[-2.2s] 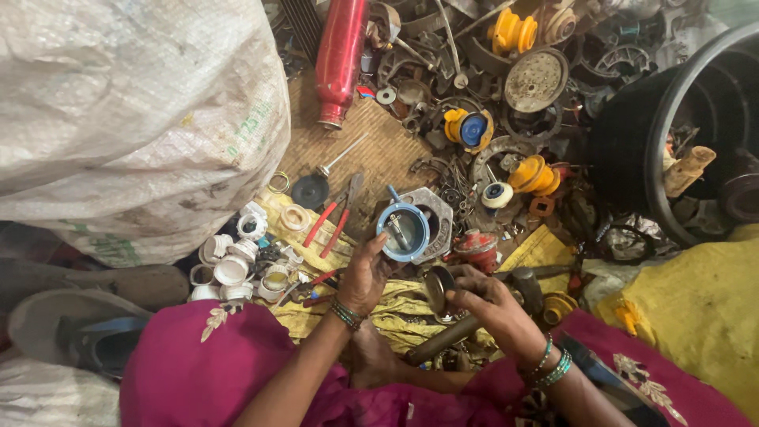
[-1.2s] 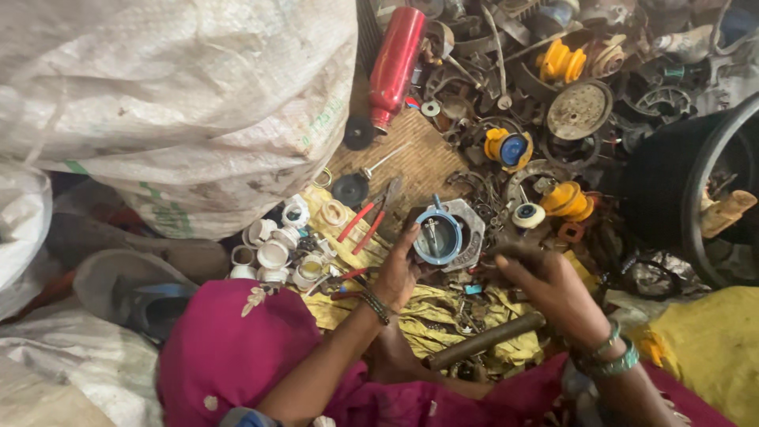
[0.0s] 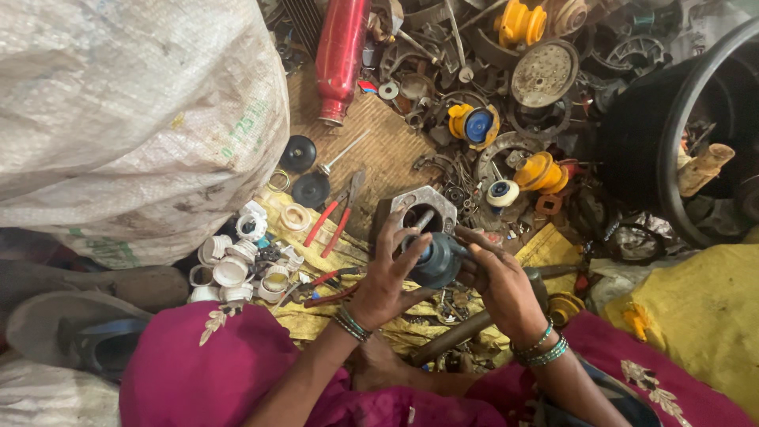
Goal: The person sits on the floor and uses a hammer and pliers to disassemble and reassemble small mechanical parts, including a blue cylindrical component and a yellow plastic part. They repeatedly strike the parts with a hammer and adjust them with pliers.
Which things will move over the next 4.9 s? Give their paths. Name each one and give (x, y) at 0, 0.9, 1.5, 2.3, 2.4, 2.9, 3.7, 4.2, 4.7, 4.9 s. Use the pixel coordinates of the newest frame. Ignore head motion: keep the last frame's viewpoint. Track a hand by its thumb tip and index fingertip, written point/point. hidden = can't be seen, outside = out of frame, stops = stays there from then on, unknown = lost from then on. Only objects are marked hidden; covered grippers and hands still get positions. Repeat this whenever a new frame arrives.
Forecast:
blue cylindrical plastic component: (434, 260) (436, 262) (439, 272) (438, 268) (436, 266) (545, 198) (449, 228) (437, 247) (432, 252) (428, 233)
left hand: (438, 293)/(428, 235) (428, 287)/(439, 277) (434, 313)/(433, 248) (431, 306)/(439, 269) (433, 301)/(437, 262) (412, 252)/(417, 216) (412, 254)/(419, 213) (444, 292)/(425, 216) (422, 288)/(417, 220) (417, 269)/(409, 211)
right hand: (479, 245)/(456, 231) (471, 245)/(447, 251) (466, 250)/(443, 257) (469, 252)/(446, 256) (468, 253)/(449, 252) (515, 222)/(523, 216) (463, 249)/(454, 233) (471, 255)/(468, 243) (447, 288)/(441, 284) (451, 267)/(444, 278)

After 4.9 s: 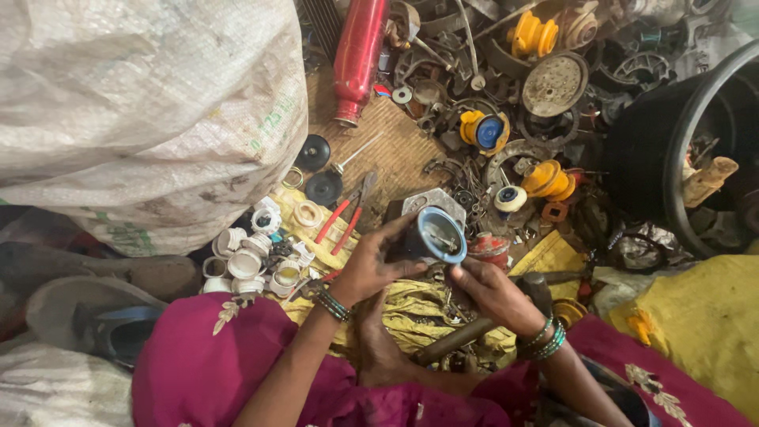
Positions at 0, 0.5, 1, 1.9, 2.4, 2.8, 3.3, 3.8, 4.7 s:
blue cylindrical plastic component: (435, 236) (439, 231) (437, 231) (559, 192) (504, 197) (478, 214) (438, 231) (428, 235) (441, 251)
left hand: (424, 270)/(418, 214) (425, 258)/(419, 222) (424, 255)/(413, 228) (402, 232)/(393, 201) (402, 235)/(399, 211) (410, 242)/(407, 218) (421, 247)/(419, 215) (410, 250)/(412, 211) (426, 268)/(428, 226)
right hand: (456, 271)/(449, 282) (474, 250)/(459, 278) (466, 258)/(453, 281) (543, 236)/(522, 247) (498, 235)/(484, 247) (473, 240)/(469, 252) (446, 265)/(445, 249) (438, 268)/(443, 250) (445, 258)/(447, 243)

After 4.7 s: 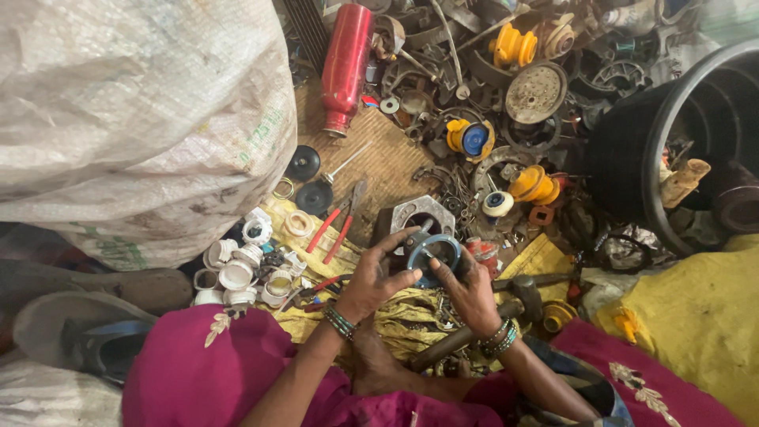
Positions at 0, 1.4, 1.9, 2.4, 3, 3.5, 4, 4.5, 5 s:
blue cylindrical plastic component: (432, 257) (253, 280) hidden hidden hidden hidden hidden hidden hidden
yellow ribbed plastic part: (534, 185) (534, 185) (534, 185) (534, 185) (534, 185) (532, 184) (535, 188) (544, 248) (463, 276)
left hand: (418, 275)/(419, 232) (257, 293)/(232, 264) unknown
right hand: (436, 263)/(437, 249) (461, 223)/(439, 232) (497, 205)/(476, 213) (550, 193)/(541, 191) (633, 208)/(642, 198) (540, 200)/(549, 165) (530, 199)/(542, 164) (576, 245)/(545, 231) (490, 271)/(460, 268)

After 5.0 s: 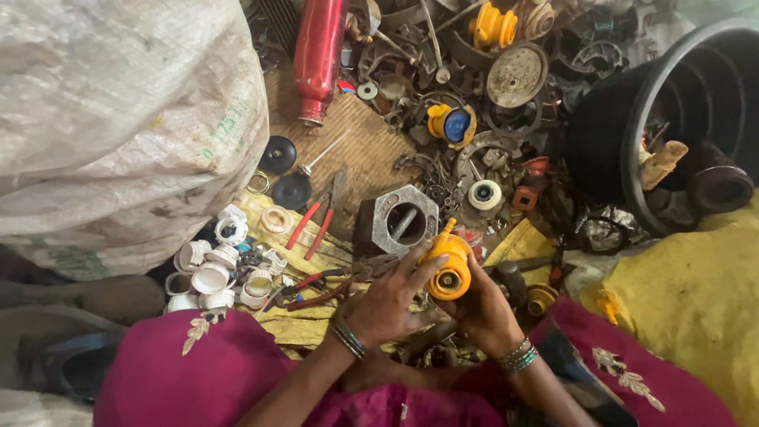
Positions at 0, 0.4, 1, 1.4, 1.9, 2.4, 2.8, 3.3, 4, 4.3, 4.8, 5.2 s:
yellow ribbed plastic part: (447, 266) (426, 269) (440, 270) (409, 256) (387, 232) (356, 205) (374, 214) (377, 216) (373, 217) (376, 216) stops
hammer with wooden handle: (445, 330) (445, 330) (445, 330) (445, 330) (445, 330) (460, 317) (461, 316) (466, 304) (457, 314) (532, 320) (502, 281) (419, 288)
left hand: (447, 315)/(441, 248) (426, 287)/(413, 243) (447, 312)/(445, 252) (418, 285)/(409, 229) (394, 264)/(386, 209) (375, 223)/(335, 177) (390, 237)/(353, 180) (389, 241)/(359, 176) (383, 244)/(356, 182) (386, 245)/(360, 183) (385, 241)/(355, 182) (387, 237)/(365, 184)
right hand: (473, 257)/(443, 256) (452, 280)/(431, 283) (467, 277)/(444, 275) (440, 278)/(414, 289) (440, 283)/(432, 267) (466, 298)/(473, 284) (459, 285)/(459, 295) (464, 273)/(456, 276) (459, 319)/(477, 275) (500, 296)/(559, 256) (489, 279)/(524, 239) (450, 270)/(478, 231)

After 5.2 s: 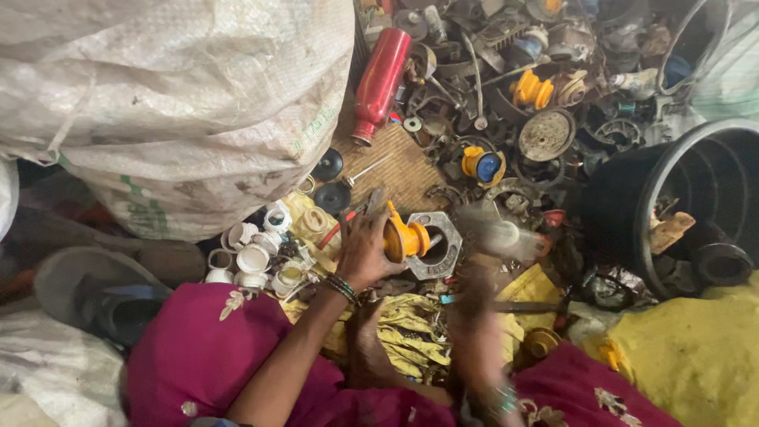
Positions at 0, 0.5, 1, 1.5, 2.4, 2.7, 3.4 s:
yellow ribbed plastic part: (404, 238) (419, 245) (430, 247) (422, 244) (467, 248) (467, 248) (459, 228)
hammer with wooden handle: (480, 279) (660, 339) (497, 296) (660, 336) (458, 341) (423, 349) (419, 343)
left hand: (403, 263)/(392, 211) (421, 273)/(403, 219) (417, 271)/(415, 222) (425, 275)/(403, 220) (389, 258)/(395, 227) (406, 271)/(413, 241) (453, 256)/(460, 233)
right hand: (462, 302)/(495, 270) (603, 323)/(685, 314) (481, 310)/(493, 294) (582, 325)/(612, 309) (454, 350)/(451, 341) (420, 339)/(413, 342) (406, 319)/(399, 328)

